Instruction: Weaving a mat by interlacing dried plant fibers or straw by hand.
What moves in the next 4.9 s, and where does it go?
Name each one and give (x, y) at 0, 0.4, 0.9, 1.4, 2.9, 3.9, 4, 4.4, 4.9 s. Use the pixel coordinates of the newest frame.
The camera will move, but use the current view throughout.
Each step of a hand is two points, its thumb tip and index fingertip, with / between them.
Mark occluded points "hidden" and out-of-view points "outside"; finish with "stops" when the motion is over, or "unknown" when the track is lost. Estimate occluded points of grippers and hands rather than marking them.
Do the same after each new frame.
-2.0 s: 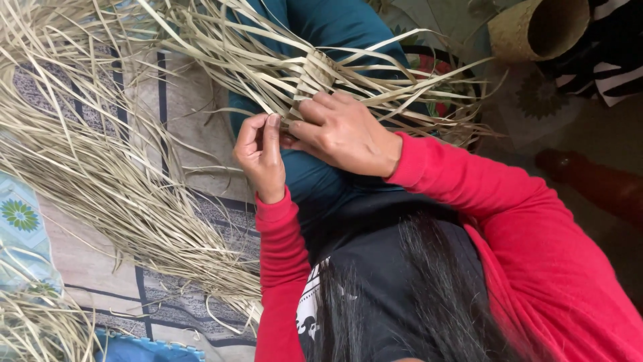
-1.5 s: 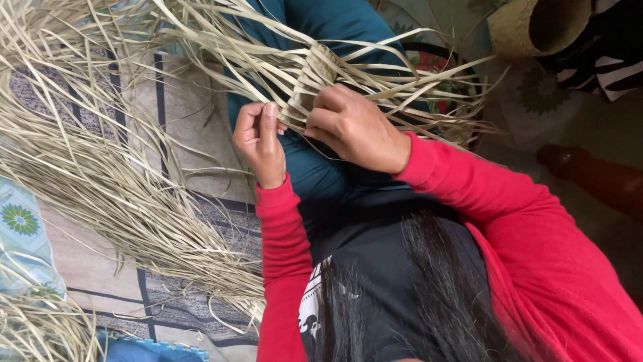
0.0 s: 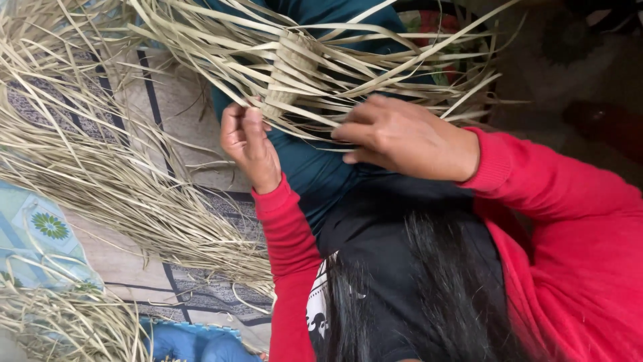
left hand: (254, 105)/(257, 109) (274, 110)/(268, 100) (281, 108)/(274, 94) (275, 90)/(274, 104) (251, 93)/(251, 100) (285, 100)/(267, 86) (280, 99)/(267, 89) (235, 121)/(226, 105) (284, 84)/(264, 71)
right hand: (347, 162)/(346, 138) (290, 93)/(288, 76) (286, 111)/(289, 105) (286, 72)/(287, 51) (356, 91)/(363, 12) (366, 116)/(382, 30) (366, 148)/(377, 38) (385, 106)/(375, 44) (380, 110)/(368, 42)

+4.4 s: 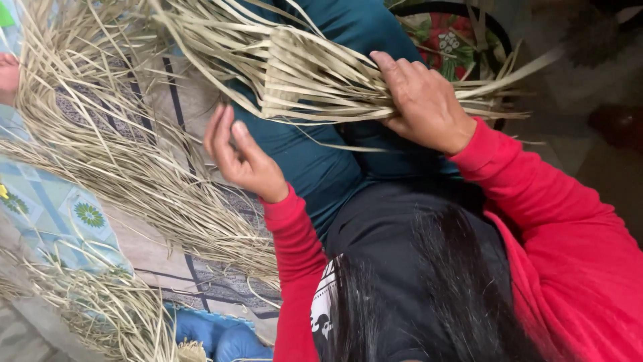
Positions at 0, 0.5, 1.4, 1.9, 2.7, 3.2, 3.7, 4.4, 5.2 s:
partly woven straw mat piece: (288, 72) (290, 69) (300, 74) (294, 69) (308, 92) (309, 97) (308, 104) (307, 109) (301, 123)
left hand: (237, 123)/(227, 108) (285, 88)/(263, 76) (289, 71)/(267, 74) (261, 87)/(261, 89) (270, 146)/(255, 152) (273, 134)/(268, 125) (271, 155)/(274, 146) (271, 146)/(269, 139) (304, 146)/(294, 149)
right hand: (387, 110)/(376, 48) (383, 113)/(368, 46) (382, 117)/(365, 46) (369, 164)/(370, 65) (421, 104)/(394, 69) (422, 106)/(395, 72) (436, 104)/(402, 69) (330, 162)/(332, 138) (316, 175)/(318, 154)

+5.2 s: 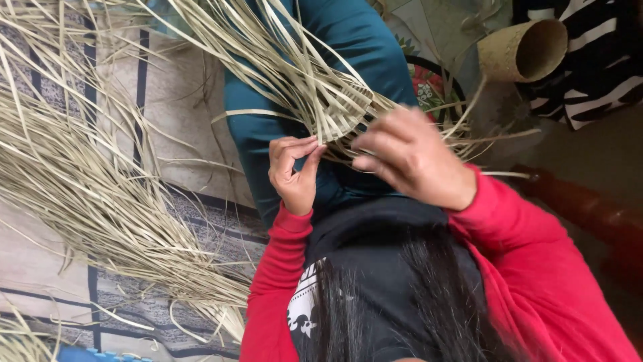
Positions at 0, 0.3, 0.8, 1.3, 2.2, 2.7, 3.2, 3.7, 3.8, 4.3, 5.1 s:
partly woven straw mat piece: (344, 117) (336, 128) (350, 142) (321, 111) (317, 101) (314, 108) (327, 100) (255, 54) (215, 60) (229, 142) (193, 232)
left hand: (328, 142)/(319, 143) (331, 144)/(322, 138) (313, 136)/(311, 135) (296, 130)/(285, 128) (272, 133)/(282, 121) (288, 142)/(290, 137) (251, 171)/(242, 159) (215, 124)/(274, 94) (201, 100)/(271, 65) outside outside
right hand: (355, 164)/(357, 147) (308, 116)/(350, 108) outside (338, 73)/(336, 47) (366, 89)/(350, 73) (344, 84)/(332, 72) (370, 174)/(395, 68) (370, 102)/(362, 70) (341, 88)/(343, 76) (331, 148)/(297, 117) (396, 176)/(361, 152)

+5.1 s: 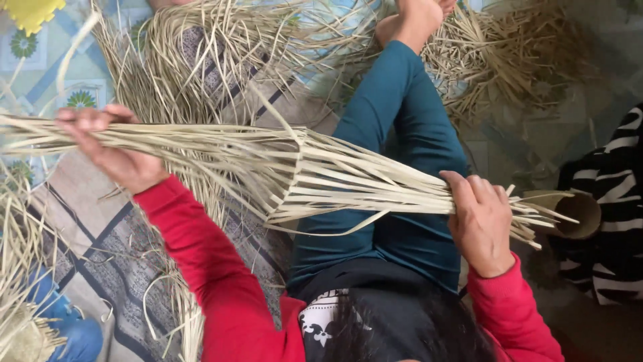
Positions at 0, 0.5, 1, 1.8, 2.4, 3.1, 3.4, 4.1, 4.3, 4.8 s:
partly woven straw mat piece: (293, 175) (319, 122) (312, 115) (300, 153) (378, 130) (397, 140) (394, 143) (402, 142) (419, 131) (425, 132)
single dried straw strip: hidden hidden hidden hidden hidden (293, 147) (314, 142) hidden hidden hidden
left hand: (65, 130)/(62, 118) (272, 161)/(274, 165) (306, 173)/(303, 162) (327, 123)/(323, 120) (305, 191)/(307, 174) (293, 190)/(297, 171) (304, 193)/(313, 183) (339, 167)/(344, 153) (379, 140)/(388, 125) (398, 142)/(390, 141)
right hand: (457, 201)/(445, 169) (445, 171)/(436, 162) (439, 171)/(426, 152) (418, 194)/(401, 167) (506, 201)/(493, 176) (439, 234)/(456, 197) (443, 220)/(454, 190) (429, 198)/(435, 180) (404, 189)/(412, 163) (393, 184)/(407, 151)

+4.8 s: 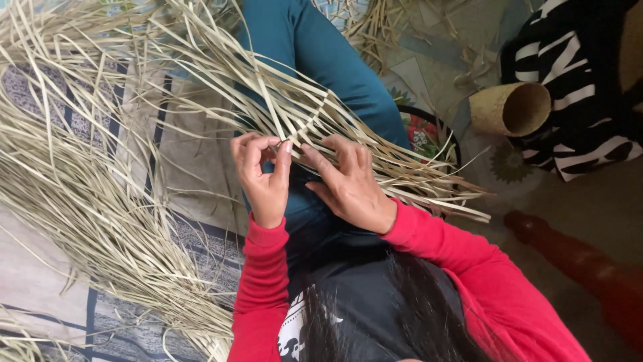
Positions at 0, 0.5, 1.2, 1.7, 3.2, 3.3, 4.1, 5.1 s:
partly woven straw mat piece: (309, 121) (310, 119) (298, 132) (312, 145) (316, 133) stops
left hand: (288, 139)/(280, 140) (285, 145)/(277, 148) (281, 155)/(274, 156) (281, 166)/(270, 157) (199, 209)/(208, 193) (208, 209)/(220, 196) (177, 131)/(155, 128) (157, 138)/(141, 130)
right hand: (305, 184)/(303, 144) (306, 187)/(302, 148) (331, 147)/(341, 96) (349, 165)/(348, 144) (297, 240)/(283, 229) (296, 244)/(282, 231) (319, 237)/(301, 220) (317, 230)/(299, 214)

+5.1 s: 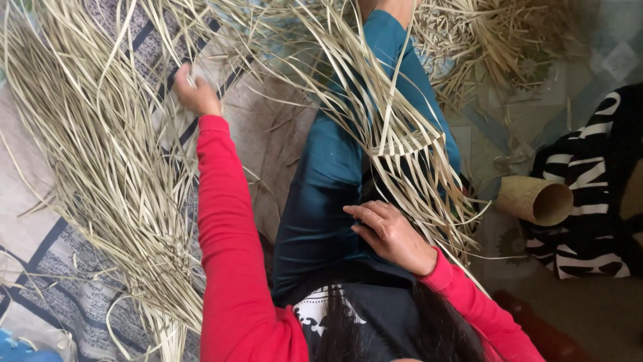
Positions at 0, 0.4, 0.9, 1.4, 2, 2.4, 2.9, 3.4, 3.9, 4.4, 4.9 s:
long dried straw strip: (171, 40) (182, 39) (186, 41) (246, 109) (313, 138) (445, 80) (377, 131) (288, 198) (372, 170) (367, 172) (349, 192)
left hand: (199, 80)/(188, 65) (190, 67)/(189, 66) (194, 76)/(196, 57) (256, 163)/(266, 165) (200, 201)/(202, 198) (201, 208)/(195, 199) (191, 214)/(174, 203) (308, 203)/(331, 196) (181, 92)/(194, 85) (192, 99)/(206, 96) (256, 124)/(276, 122)
right hand: (355, 230)/(346, 208) (353, 225)/(346, 206) (352, 225)/(345, 207) (310, 221)/(305, 181) (334, 142)/(321, 154) outside/(626, 75) unknown

